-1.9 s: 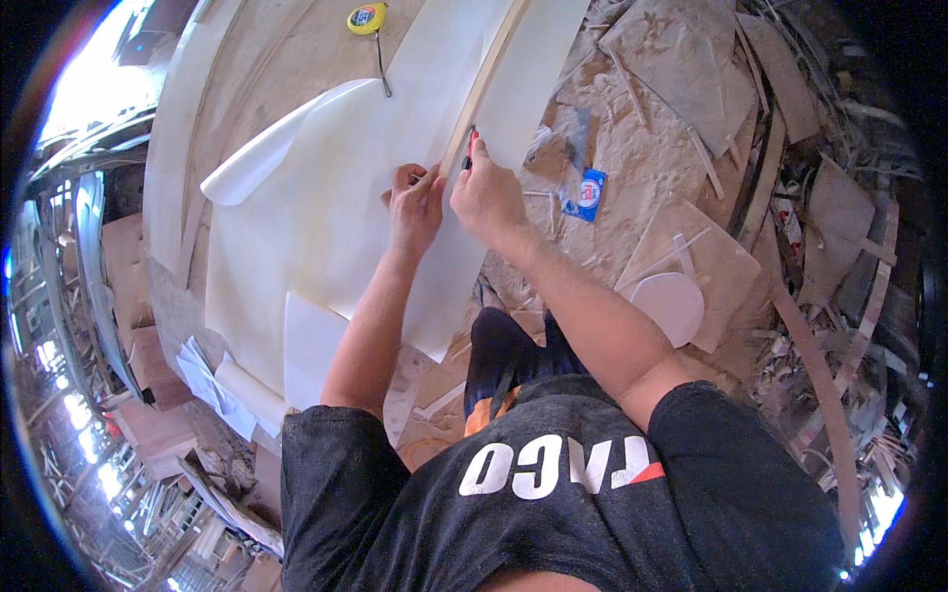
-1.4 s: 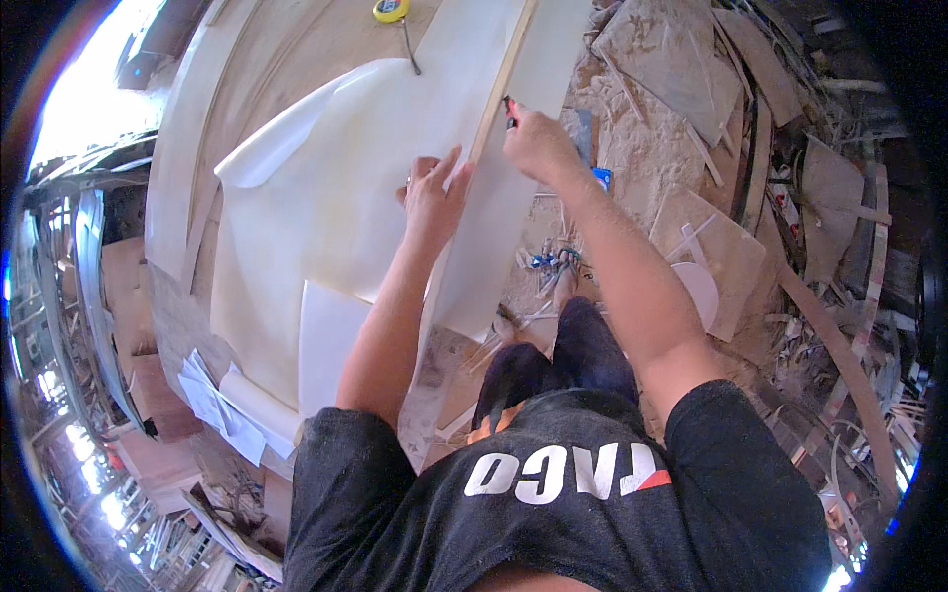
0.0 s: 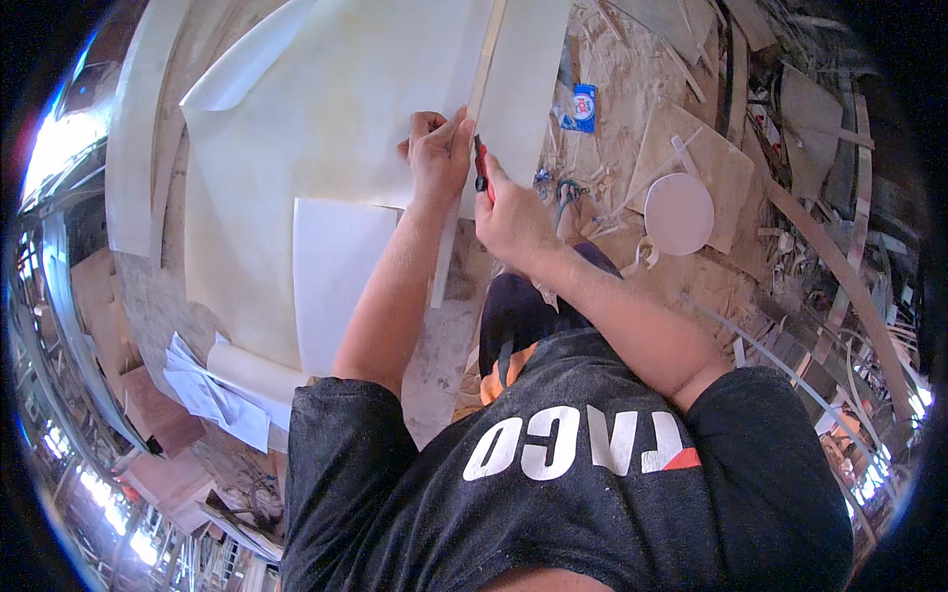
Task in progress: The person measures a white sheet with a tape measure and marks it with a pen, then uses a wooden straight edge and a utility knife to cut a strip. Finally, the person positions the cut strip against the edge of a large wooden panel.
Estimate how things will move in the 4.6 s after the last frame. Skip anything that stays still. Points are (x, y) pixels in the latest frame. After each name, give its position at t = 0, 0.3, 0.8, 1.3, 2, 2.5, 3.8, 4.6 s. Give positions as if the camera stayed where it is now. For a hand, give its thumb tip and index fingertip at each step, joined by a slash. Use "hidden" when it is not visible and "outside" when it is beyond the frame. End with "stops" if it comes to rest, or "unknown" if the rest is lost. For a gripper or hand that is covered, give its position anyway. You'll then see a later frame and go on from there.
red utility knife: (481, 167) (473, 220) (479, 253) (413, 65) (401, 84) stops
long white laminate strip: (526, 67) (526, 67) (526, 67) (526, 67) outside hidden outside outside
left hand: (470, 125)/(464, 112) (471, 125)/(466, 114) (468, 122)/(463, 110) (476, 127)/(472, 113) (461, 146)/(454, 129) (457, 144)/(452, 129) (516, 350)/(423, 348) (580, 572)/(568, 571)
right hand: (484, 197)/(495, 161) (477, 250)/(487, 205) (486, 279)/(487, 246) (446, 83)/(450, 68) (550, 24)/(555, 36) unknown

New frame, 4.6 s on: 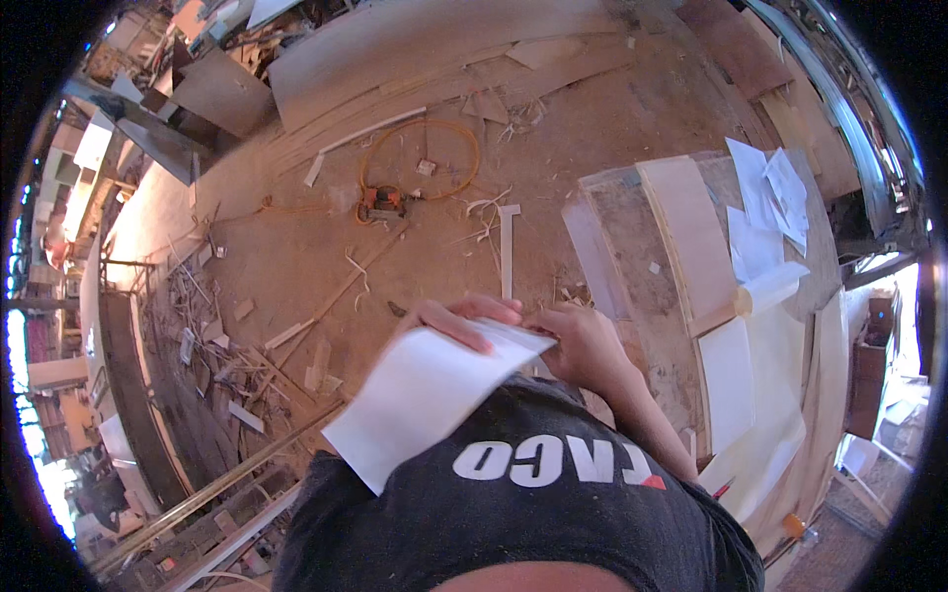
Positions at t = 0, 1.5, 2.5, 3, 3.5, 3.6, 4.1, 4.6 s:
long white laminate strip: (444, 377) (521, 4) (689, 19) (778, 79) (833, 145) (843, 164) (877, 264) (873, 344)
left hand: (470, 356)/(488, 336) outside outside (801, 58)/(801, 59) (850, 119)/(849, 121) (862, 145)/(862, 147) (901, 277)/(900, 281) (892, 366)/(891, 368)
right hand: (546, 345)/(541, 329) (552, 40)/(562, 49) (689, 58)/(689, 64) (756, 103)/(754, 111) (819, 164)/(816, 170) (826, 178)/(822, 184) (849, 245)/(844, 249) (854, 315)/(844, 319)

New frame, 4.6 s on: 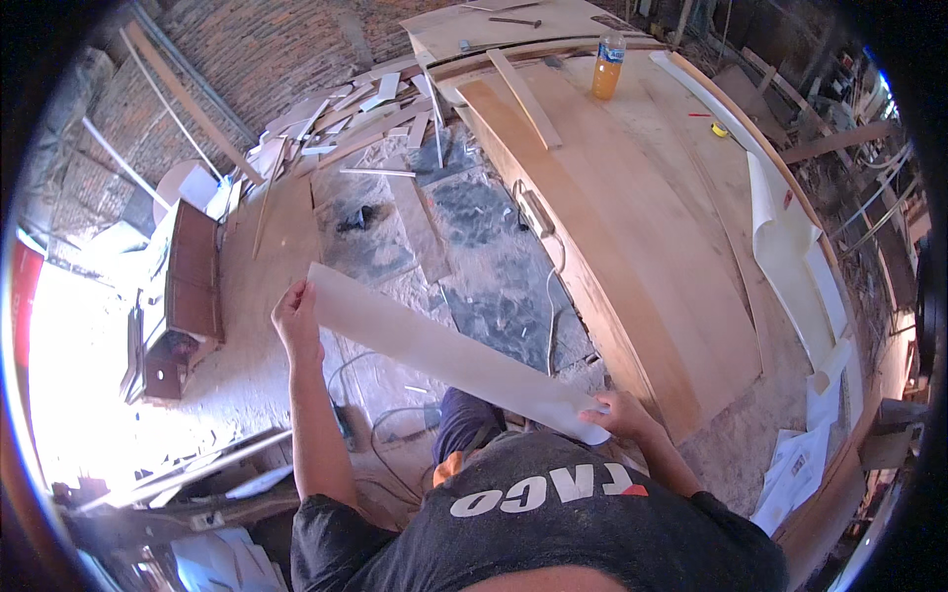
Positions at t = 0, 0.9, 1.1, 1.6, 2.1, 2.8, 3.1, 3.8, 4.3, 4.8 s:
long white laminate strip: (452, 357) (506, 175) (514, 171) (518, 152) (517, 151) (519, 155) (517, 155) (533, 194) (556, 225) (558, 234)
left hand: (310, 287)/(310, 282) (447, 101)/(445, 102) (454, 99)/(453, 100) (471, 98)/(470, 99) (471, 99)/(468, 99) (470, 100)/(467, 100) (467, 100)/(464, 101) (458, 100)/(455, 99) (457, 92)/(454, 93) (458, 92)/(451, 94)
right hand: (583, 417)/(593, 404) (592, 282)/(602, 294) (591, 264)/(602, 276) (588, 226)/(598, 236) (584, 221)/(596, 232) (585, 228)/(596, 241) (583, 224)/(595, 239) (604, 275)/(611, 294) (668, 380)/(673, 391) (662, 380)/(670, 394)

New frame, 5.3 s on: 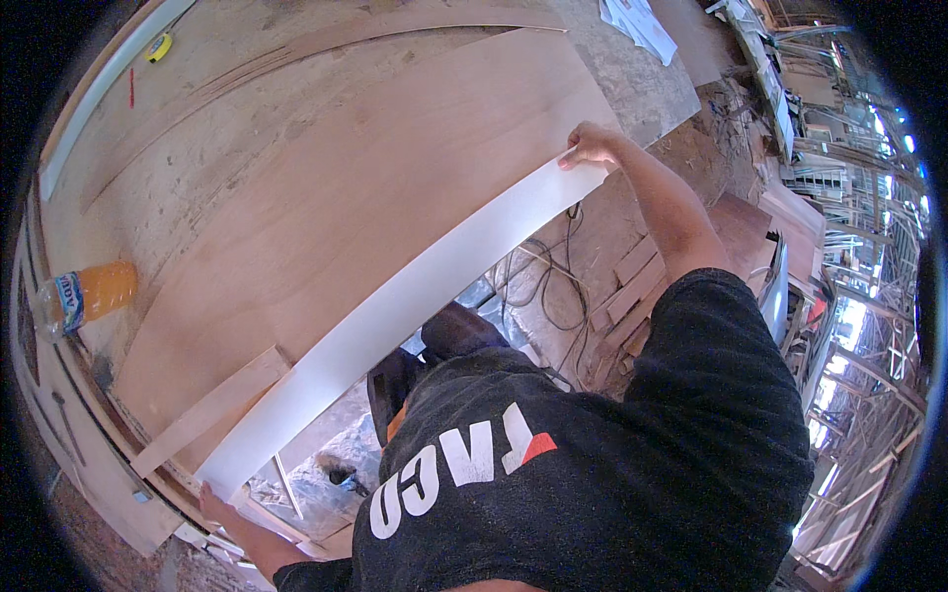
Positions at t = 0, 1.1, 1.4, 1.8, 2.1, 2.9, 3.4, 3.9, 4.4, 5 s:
long white laminate strip: (388, 315) (397, 324) (398, 339) (404, 360) (430, 368) (464, 365) (521, 319) (572, 296) (536, 319) (507, 323)
left hand: (202, 478)/(205, 480) (204, 452)/(204, 455) (209, 450)/(207, 451) (201, 449)/(202, 445) (203, 443)/(202, 440) (186, 462)/(184, 454) (186, 498)/(174, 480) (216, 441)/(193, 413) (246, 352)/(218, 342) (227, 375)/(208, 366)
right hand: (565, 169)/(575, 159) (675, 167)/(679, 152) (702, 187)/(708, 168) (740, 215)/(747, 196) (803, 227)/(806, 203) (816, 219)/(815, 195) (738, 214)/(741, 193) (700, 273)/(709, 268) (651, 369)/(651, 372) (641, 372)/(642, 371)

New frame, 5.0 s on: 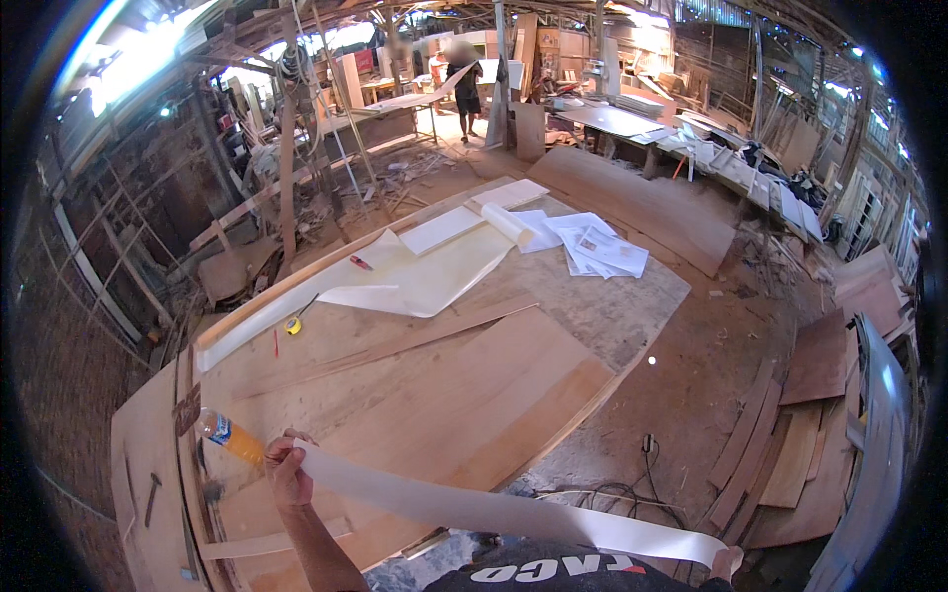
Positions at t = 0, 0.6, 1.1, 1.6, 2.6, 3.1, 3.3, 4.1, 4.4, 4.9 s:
long white laminate strip: (504, 515) (510, 516) (507, 510) (500, 512) (498, 512) (503, 510) (498, 505) (577, 500) (646, 496) (788, 475)
left hand: (300, 453)/(295, 446) (299, 451)/(294, 441) (325, 433)/(323, 426) (313, 438)/(312, 429) (311, 441)/(308, 431) (310, 437)/(309, 427) (308, 433)/(307, 423) (395, 386)/(394, 373) (507, 343)/(501, 330) (635, 329)/(634, 314)
right hand: (723, 551)/(724, 550) (722, 557)/(724, 556) (696, 591)/outside (696, 575)/(695, 575) (693, 574)/(693, 575) (696, 572)/(697, 571) (690, 572)/(692, 572) outside outside (840, 553)/(849, 549)

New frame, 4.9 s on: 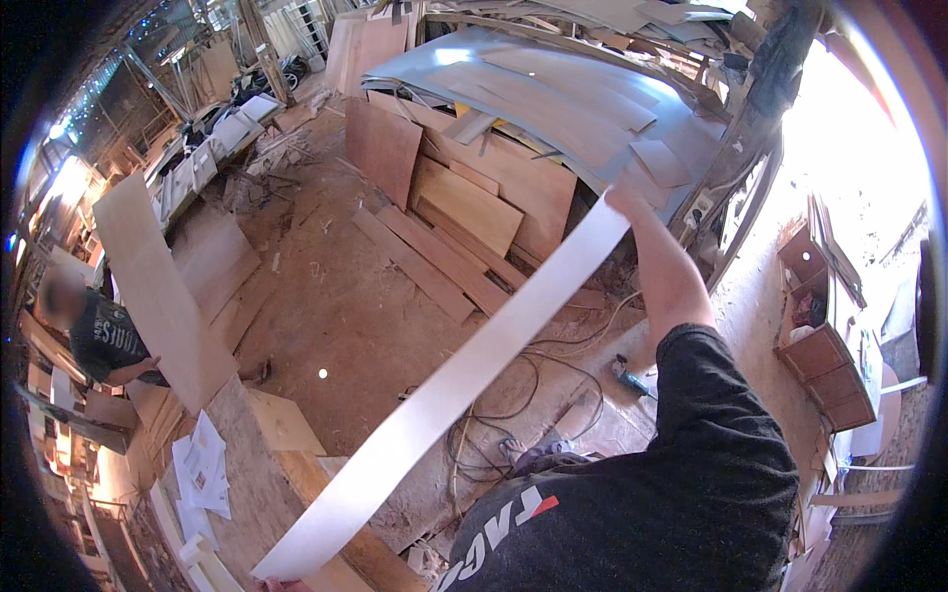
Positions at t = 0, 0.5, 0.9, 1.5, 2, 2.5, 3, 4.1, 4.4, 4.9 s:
long white laminate strip: (452, 388) (418, 455) (407, 477) (415, 480) (408, 483) (414, 469) (407, 475) (402, 471) (401, 472) (405, 487)
left hand: (268, 578)/(255, 572) (265, 574)/(253, 572) (271, 565)/(260, 562) (269, 561)/(262, 557) (261, 561)/(253, 557) (260, 546)/(251, 541) (265, 550)/(257, 547) (269, 550)/(263, 547) (267, 552)/(260, 550) (280, 577)/(269, 574)
right hand: (614, 197)/(615, 178) (600, 271)/(597, 260) (592, 349)/(592, 344) (593, 356)/(593, 354) (586, 358)/(582, 360) (591, 356)/(589, 356) (587, 343)/(588, 352) (564, 323)/(565, 327) (560, 322)/(561, 325) (550, 322)/(549, 323)

